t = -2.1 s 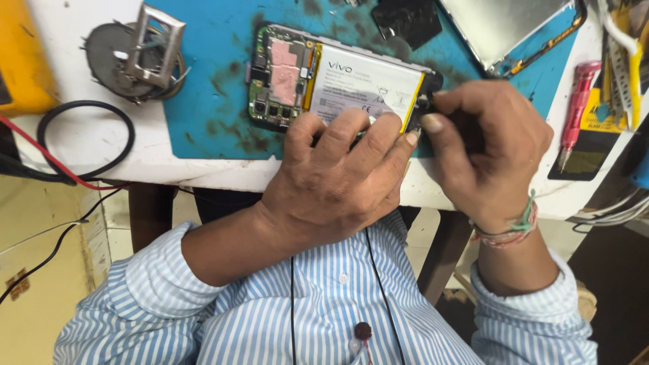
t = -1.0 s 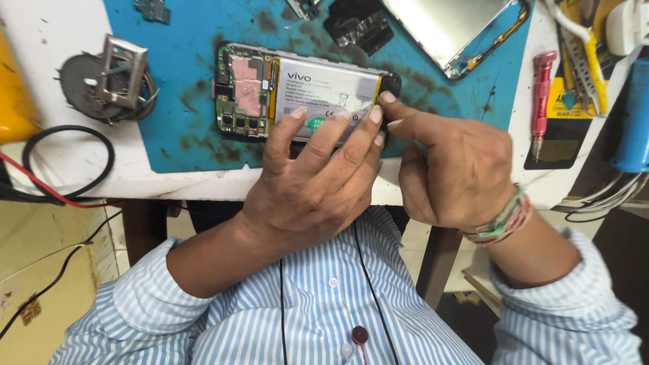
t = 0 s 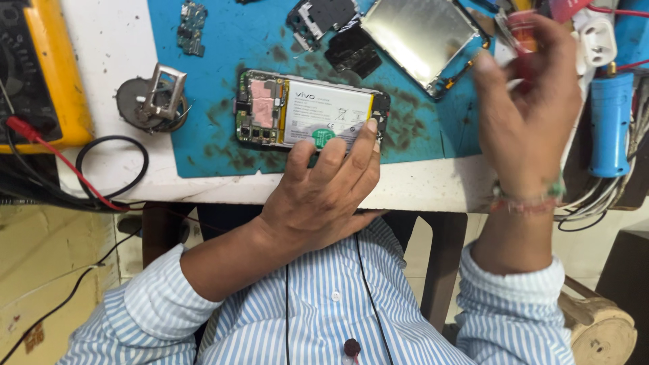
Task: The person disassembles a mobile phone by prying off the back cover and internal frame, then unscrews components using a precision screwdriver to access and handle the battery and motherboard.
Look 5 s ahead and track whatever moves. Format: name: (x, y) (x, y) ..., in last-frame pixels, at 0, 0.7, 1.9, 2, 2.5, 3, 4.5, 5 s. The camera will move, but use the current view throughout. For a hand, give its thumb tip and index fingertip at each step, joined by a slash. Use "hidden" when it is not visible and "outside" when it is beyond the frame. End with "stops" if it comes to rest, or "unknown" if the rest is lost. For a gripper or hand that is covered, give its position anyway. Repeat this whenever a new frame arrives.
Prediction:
red precision screwdriver: (523, 56) (398, 184) (388, 191) (389, 192) (388, 191) (390, 187) (476, 131) (503, 119)
blue phone back cover with silver lining: (421, 39) (326, 112) (312, 111) (311, 112) (312, 112) (318, 109) (482, 10) (482, 10)
left hand: (377, 211)/(367, 148) (366, 179)/(360, 162) (361, 189)/(371, 158) (361, 189)/(372, 158) (360, 191)/(375, 156) (371, 188)/(371, 160) (375, 182)/(377, 147) (370, 173)/(367, 159)
right hand: (509, 62)/(518, 51) (388, 172)/(396, 144) (385, 177)/(384, 150) (391, 176)/(383, 151) (390, 175)/(383, 151) (393, 173)/(388, 147) (468, 115)/(484, 104) (485, 126)/(489, 119)

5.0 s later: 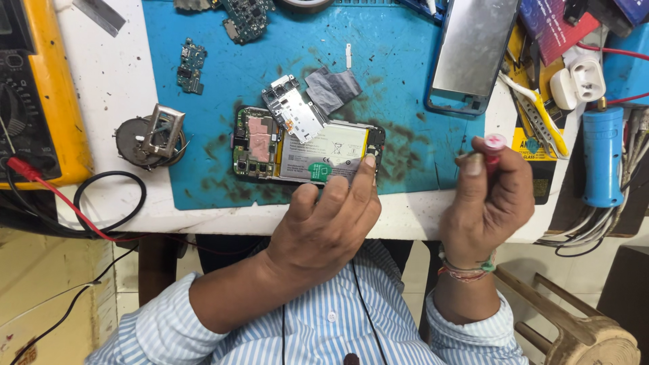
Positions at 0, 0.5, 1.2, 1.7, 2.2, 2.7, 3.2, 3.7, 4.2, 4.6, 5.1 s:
red precision screwdriver: (493, 154) (436, 175) (491, 99) (499, 46) (504, 62) (461, 134) (455, 136) (448, 128) stops
left hand: (362, 204)/(360, 190) (362, 200)/(360, 185) (358, 205)/(372, 164) stops
right hand: (477, 158)/(481, 150) (430, 169)/(433, 149) (473, 130)/(476, 117) (472, 57)/(581, 15) (490, 67)/(585, 32) (462, 138)/(521, 112) (456, 138)/(511, 111) (450, 130)/(506, 103) (449, 130)/(506, 103) (450, 129)/(507, 104) (449, 131)/(507, 109)

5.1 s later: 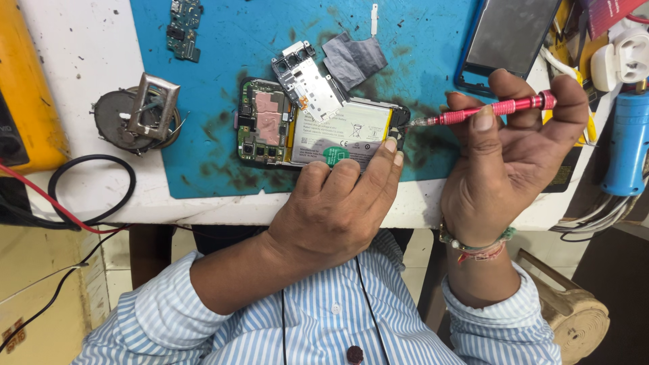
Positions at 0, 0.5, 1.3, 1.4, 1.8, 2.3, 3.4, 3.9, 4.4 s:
red precision screwdriver: (485, 111) (443, 147) (435, 132) (438, 131) (438, 133) (434, 127) (596, 170) (457, 167) (433, 136)
left hand: (380, 185)/(392, 152) (378, 189)/(390, 150) (378, 190)/(389, 151) (379, 191)/(391, 152) (379, 190)/(391, 151) (381, 188)/(390, 150) (371, 200)/(389, 155) (365, 210)/(380, 163) (371, 209)/(375, 170)
right hand: (484, 111)/(554, 88) (424, 143)/(461, 128) (441, 145)/(490, 147) (443, 141)/(489, 135) (449, 148)/(474, 135) (439, 139)/(476, 144) (560, 159)/(544, 162) (437, 158)/(448, 155) (394, 145)/(428, 162)

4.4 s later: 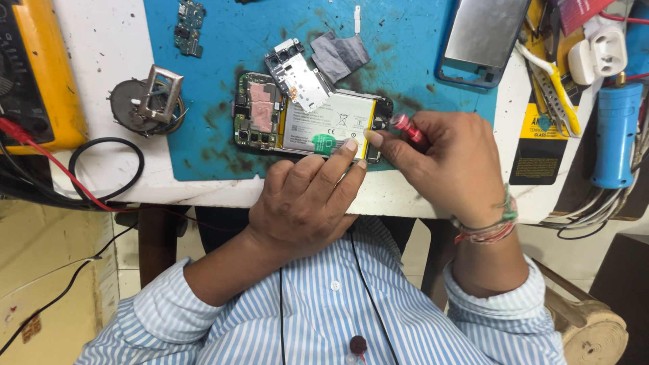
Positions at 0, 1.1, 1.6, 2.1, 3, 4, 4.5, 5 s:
opened Vivo phone body with battery: (312, 118) (310, 119) (306, 124) (306, 124) (306, 124) (306, 124) (316, 122) (336, 140)
red precision screwdriver: (411, 130) (408, 132) (433, 124) (460, 116) stops
metal motherboard shield with black graphite flap: (297, 75) (297, 75) (297, 75) (282, 63) (244, 117) (246, 116) (270, 120) (295, 148)
left hand: (358, 198)/(359, 159) (373, 228)/(360, 186) (266, 204)/(218, 172) (276, 208)/(256, 170) (305, 221)/(293, 192) (267, 232)/(250, 217) (281, 165)/(255, 82) (311, 183)/(289, 110)
right hand: (376, 137)/(408, 154) (378, 137)/(401, 153) (407, 116)/(428, 101) (288, 107)/(293, 80) (235, 97)/(232, 63) (294, 223)/(292, 200) (327, 221)/(322, 214) (398, 190)/(408, 186)

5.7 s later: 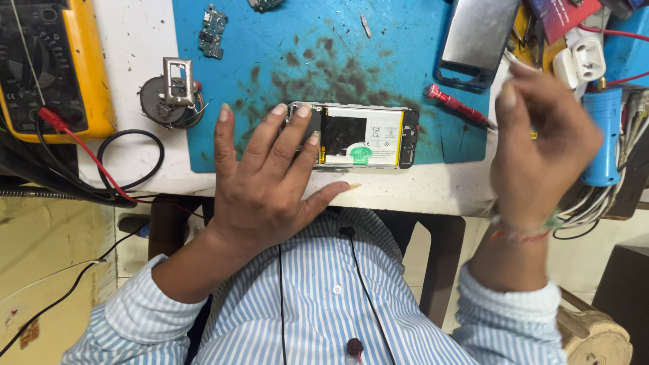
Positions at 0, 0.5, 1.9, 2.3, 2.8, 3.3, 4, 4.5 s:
blue phone back cover with silver lining: (479, 32) (461, 29) (436, 29) (509, 59) (357, 107) (329, 118) (340, 122) (350, 133)
metal motherboard shield with black graphite flap: (312, 132) (306, 136) hidden hidden (302, 119) stops
blue-handled pry tool: (440, 7) (440, 7) (440, 7) (440, 7) (440, 7) (440, 7) (570, 121) (398, 142)
left hand: (347, 187)/(311, 138) (347, 189)/(308, 140) (340, 174)/(335, 121) (356, 177)/(352, 101) (337, 174)/(342, 147) (319, 177)/(321, 151) (330, 178)/(321, 138) (340, 191)/(325, 142)
right hand: (501, 95)/(506, 87) (489, 30)/(494, 31) (450, 27)/(469, 19) (527, 69)/(549, 74) (440, 176)/(443, 164) (476, 59)/(479, 41) (602, 121)/(619, 104) (402, 147)/(404, 122)

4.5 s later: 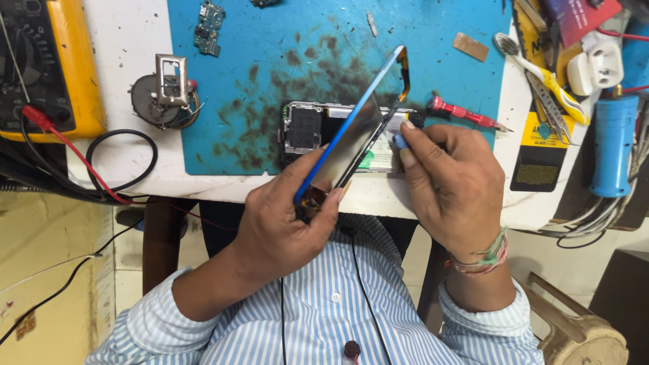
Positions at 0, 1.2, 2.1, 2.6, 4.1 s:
opened Vivo phone body with battery: (350, 137) (350, 126) (344, 95) stops
blue phone back cover with silver lining: (351, 134) (264, 100) (370, 151) (361, 123) (399, 149)
blue-handled pry tool: (402, 143) (378, 182) (437, 164) (426, 163) hidden
left hand: (339, 195)/(325, 144) (250, 170)/(219, 146) (362, 194)/(336, 157) (372, 177)/(379, 149) (395, 196)/(359, 185)
right hand: (406, 150)/(408, 124) (363, 168)/(368, 141) (435, 168)/(439, 147) (433, 173)/(420, 136) (440, 152)/(438, 136)

